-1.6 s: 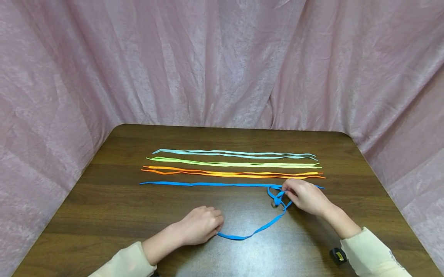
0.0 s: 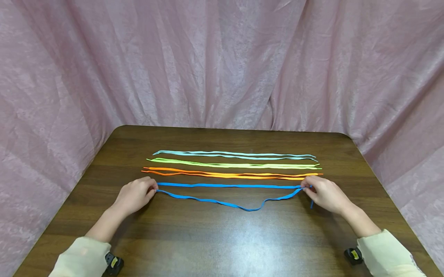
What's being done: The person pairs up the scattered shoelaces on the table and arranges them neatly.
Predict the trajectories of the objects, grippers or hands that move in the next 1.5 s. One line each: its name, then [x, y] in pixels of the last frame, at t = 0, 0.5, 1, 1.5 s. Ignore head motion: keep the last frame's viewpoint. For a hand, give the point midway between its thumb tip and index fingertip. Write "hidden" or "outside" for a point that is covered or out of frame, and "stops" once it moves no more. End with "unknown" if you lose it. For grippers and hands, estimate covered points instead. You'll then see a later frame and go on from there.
blue shoelace: [232, 205] [229, 192] stops
left hand: [154, 191] [146, 187] [143, 185] [141, 184]
right hand: [301, 188] [305, 189] [308, 191] [313, 190]

